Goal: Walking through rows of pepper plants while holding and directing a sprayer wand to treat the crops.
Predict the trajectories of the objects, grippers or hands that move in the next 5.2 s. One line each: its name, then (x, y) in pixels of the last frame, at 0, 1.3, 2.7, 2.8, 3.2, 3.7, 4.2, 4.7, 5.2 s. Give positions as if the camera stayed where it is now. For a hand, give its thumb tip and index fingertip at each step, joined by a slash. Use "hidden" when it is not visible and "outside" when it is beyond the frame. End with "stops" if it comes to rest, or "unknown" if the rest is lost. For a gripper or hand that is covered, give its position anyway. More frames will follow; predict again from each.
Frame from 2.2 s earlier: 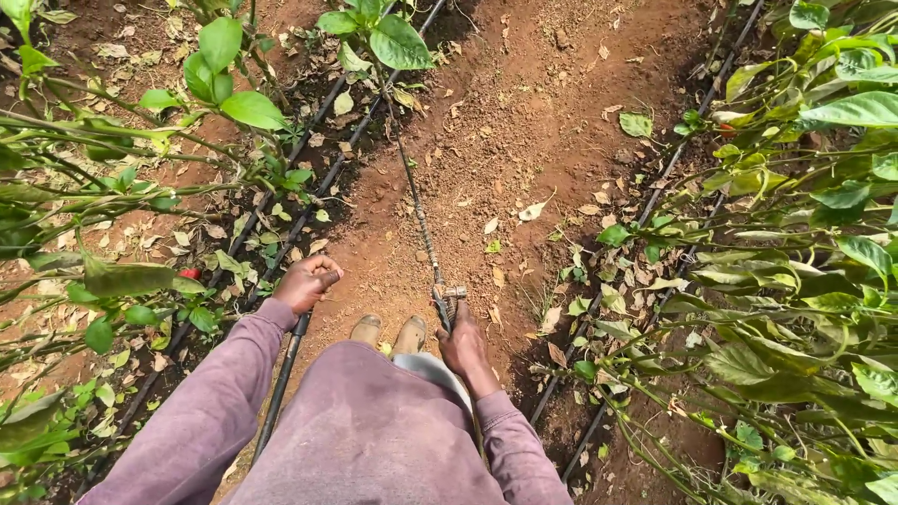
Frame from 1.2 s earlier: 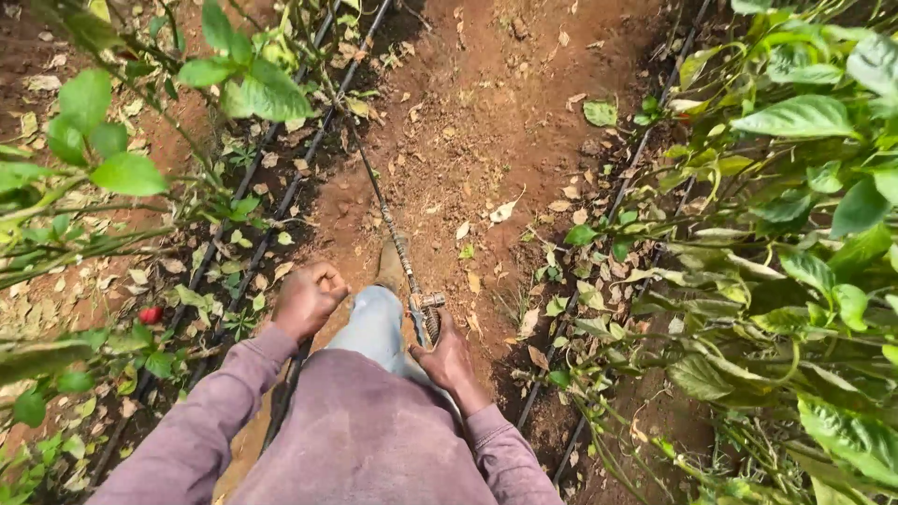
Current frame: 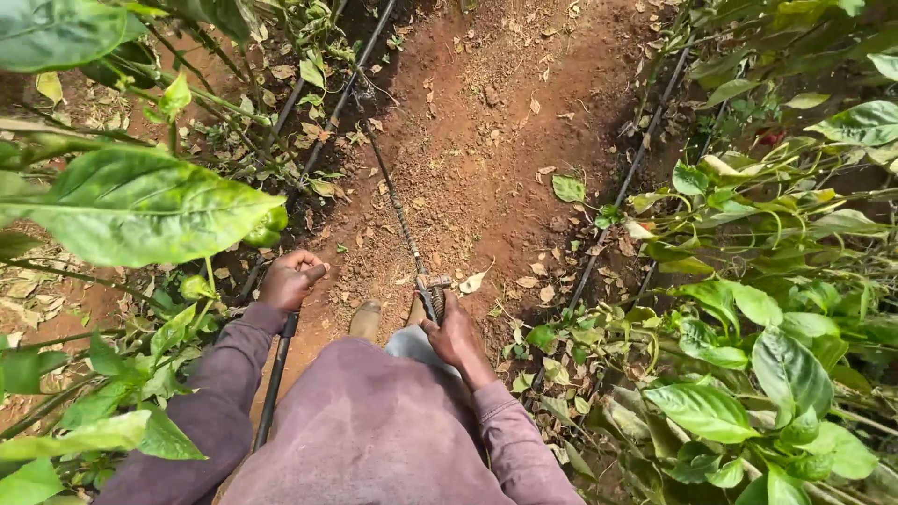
metal sprayer wand: (401, 220) (377, 216) (479, 117) (487, 118) (486, 63) (498, 22) (495, 30) (471, 48) (474, 33)
black sprayer pump lever: (278, 366) (320, 370) (346, 261) (343, 235) (354, 185) (424, 120) (537, 24) (459, 190) (445, 114)
left hand: (326, 268)/(324, 269) (343, 262)/(341, 263) (392, 178)/(389, 177) (394, 154)/(385, 152) (395, 97)/(395, 104) (457, 15)/(454, 29) outside (454, 53)/(456, 50) (454, 39)/(452, 41)
right hand: (421, 322)/(442, 293) (436, 302)/(441, 270) (490, 193)/(504, 170) (495, 175)/(506, 154) (508, 146)/(519, 126) (534, 110)/(543, 98) (551, 91)/(545, 65) (535, 106)/(526, 79) (538, 92)/(529, 66)

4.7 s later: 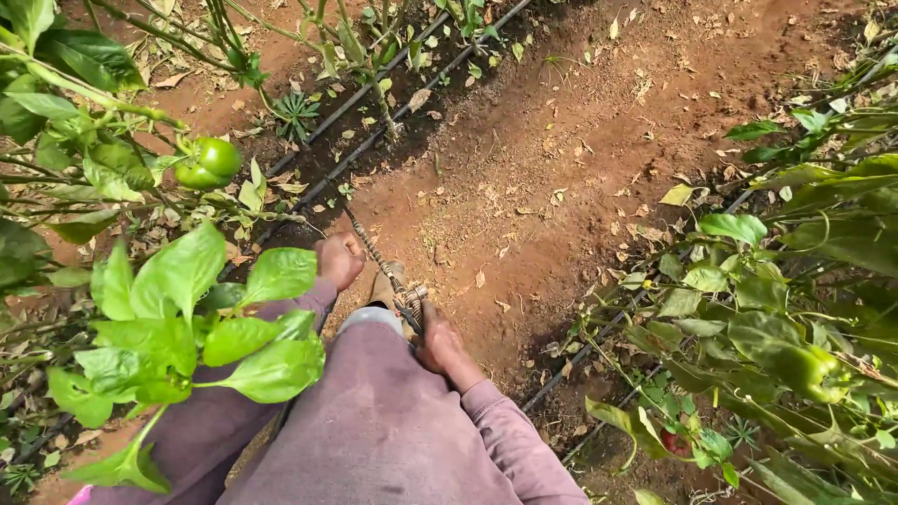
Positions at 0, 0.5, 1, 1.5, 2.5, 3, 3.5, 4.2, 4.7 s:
metal sprayer wand: (376, 258) (379, 249) (378, 246) (452, 186) (494, 177) (492, 163) (476, 161) (474, 158) (511, 142)
black sprayer pump lever: (285, 412) (312, 324) (303, 313) (311, 260) (418, 284) (451, 248) (378, 270) (368, 244) (383, 237)
left hand: (361, 253)/(363, 252) (360, 246)/(360, 245) (364, 230)/(358, 231) (362, 198)/(362, 193) (466, 185)/(463, 184) (514, 188)/(507, 194) (430, 180)/(427, 182) (428, 164)/(428, 163) (447, 157)/(448, 155)
right hand: (413, 340)/(424, 303) (415, 334)/(427, 296) (405, 336)/(426, 297) (463, 290)/(481, 274) (527, 256)/(541, 238) (516, 245)/(531, 230) (499, 238)/(510, 228) (484, 241)/(504, 232) (518, 238)/(531, 236)

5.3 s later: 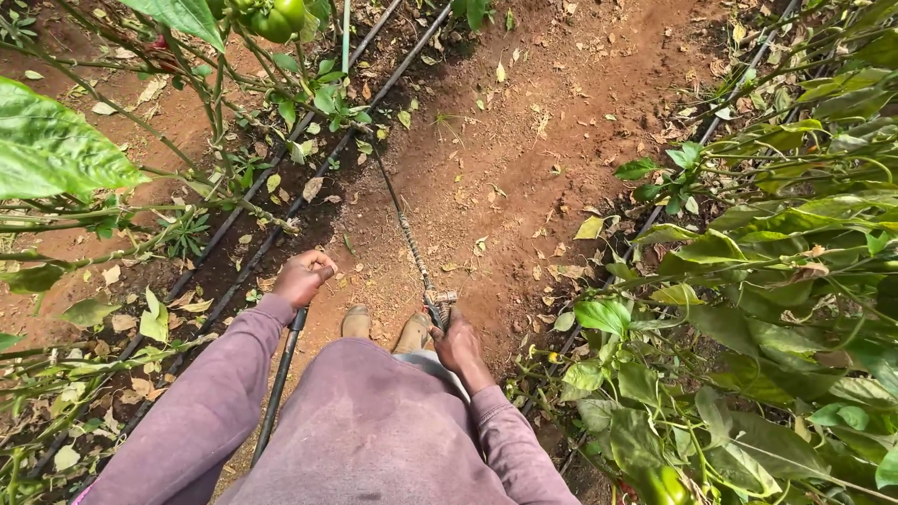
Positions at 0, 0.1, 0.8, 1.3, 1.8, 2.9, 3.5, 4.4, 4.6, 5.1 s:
metal sprayer wand: (408, 236) (412, 234) (414, 240) (428, 231) (441, 200) (450, 175) (444, 170) (453, 171) (469, 153) (481, 144)
black sprayer pump lever: (282, 376) (284, 376) (311, 375) (321, 410) (264, 347) (352, 305) (353, 305) (333, 292) (336, 287) (344, 283)
left hand: (336, 269)/(336, 265) (338, 268)/(337, 265) (355, 272)/(356, 275) (366, 364)/(360, 387) (246, 369)/(236, 370) (394, 212)/(394, 212) (379, 230)/(379, 230) (374, 204)/(372, 201) (376, 200)/(375, 197) (389, 194)/(386, 191)
right hand: (429, 331)/(450, 314) (432, 329)/(453, 312) (440, 340)/(460, 317) (459, 318)/(477, 313) (466, 290)/(493, 273) (471, 254)/(496, 235) (472, 249)/(486, 228) (463, 255)/(490, 231) (483, 246)/(502, 231) (491, 244)/(510, 229)

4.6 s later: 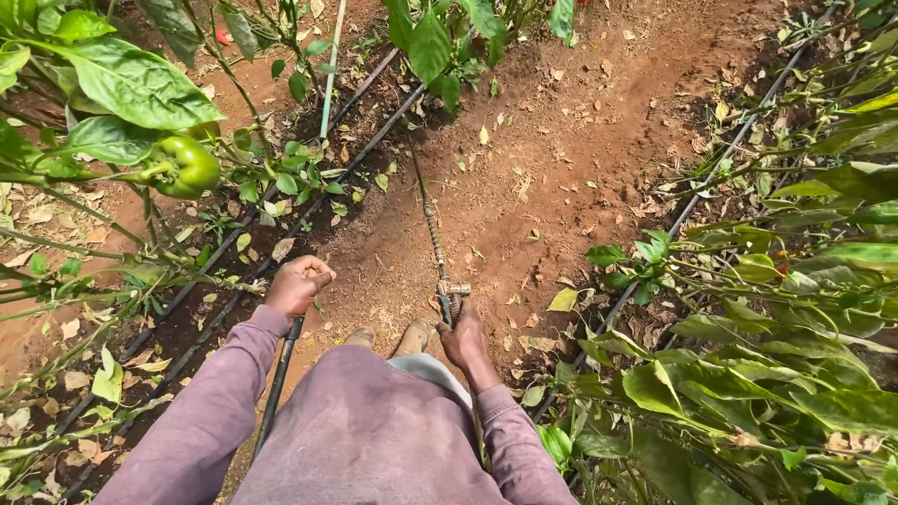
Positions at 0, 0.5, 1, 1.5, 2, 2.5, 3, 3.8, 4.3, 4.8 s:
metal sprayer wand: (432, 231) (444, 224) (455, 225) (465, 222) (492, 179) (492, 149) (504, 153) (511, 158) (540, 139) (548, 143)
black sprayer pump lever: (279, 373) (288, 369) (302, 362) (335, 401) (349, 265) (369, 246) (377, 268) (433, 209) (406, 246) (487, 160)
left hand: (331, 280)/(330, 276) (344, 274)/(342, 271) (362, 271)/(360, 266) (364, 369)/(355, 394) (411, 188)/(413, 189) (414, 175)/(415, 172) (415, 192)/(408, 193) (474, 146)/(468, 150) (449, 179)/(446, 179) (524, 141)/(509, 156)
right hand: (439, 330)/(462, 311) (448, 328)/(471, 310) (460, 330)/(480, 312) (472, 329)/(503, 308) (494, 269)/(519, 248) (513, 220)/(526, 198) (529, 226)/(537, 201) (527, 235)/(543, 216) (542, 229)/(559, 214) (553, 226)/(567, 210)

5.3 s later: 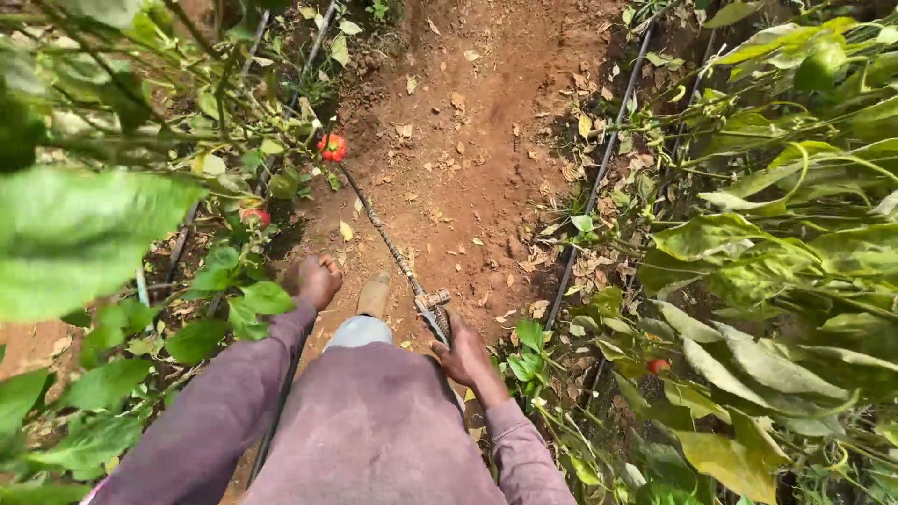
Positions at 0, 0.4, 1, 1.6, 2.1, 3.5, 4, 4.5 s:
metal sprayer wand: (396, 254) (409, 233) (420, 195) (439, 140) (422, 124) (439, 68) (483, 64) (477, 74)
black sprayer pump lever: (283, 393) (290, 340) (349, 290) (396, 210) (377, 274) (407, 121) (418, 197) (434, 163)
left hand: (344, 265)/(345, 267) (351, 245)/(351, 246) (399, 183)/(394, 184) (442, 211)/(422, 220) (400, 166)/(400, 170) (424, 41)/(431, 44) (442, 102)/(441, 104) (476, 64)/(474, 65)
right hand: (433, 346)/(448, 313) (453, 326)/(465, 291) (478, 273)/(482, 242) (481, 224)/(496, 178) (481, 201)/(481, 173) (496, 140)/(501, 115) (538, 143)/(541, 137) (531, 154)/(536, 136)

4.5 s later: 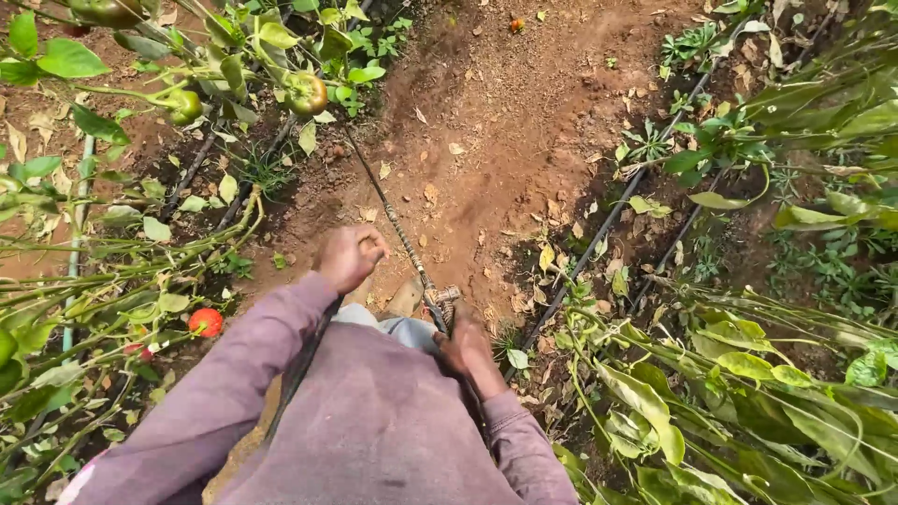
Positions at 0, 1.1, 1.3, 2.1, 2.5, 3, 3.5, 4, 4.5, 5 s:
metal sprayer wand: (403, 238) (389, 222) (413, 196) (477, 90) (469, 92) (466, 92) (448, 90) (428, 72) (444, 59) (460, 73)
black sprayer pump lever: (299, 368) (264, 342) (261, 333) (363, 243) (361, 221) (360, 186) (363, 171) (367, 163) (384, 137) (501, 8)
left hand: (381, 257)/(380, 255) (323, 238)/(324, 241) (324, 233)/(326, 234) (402, 167)/(399, 167) (412, 142)/(410, 149) (422, 115)/(420, 119) (418, 87)/(418, 93) (405, 74)/(407, 80) (420, 43)/(420, 48) outside
right hand: (433, 339)/(451, 310) (406, 326)/(440, 304) (405, 308)/(448, 281) (493, 197)/(506, 182) (486, 197)/(495, 188) (486, 192)/(501, 176) (480, 161)/(495, 139) (479, 151)/(487, 124) (497, 127)/(502, 100) (521, 140)/(520, 110)

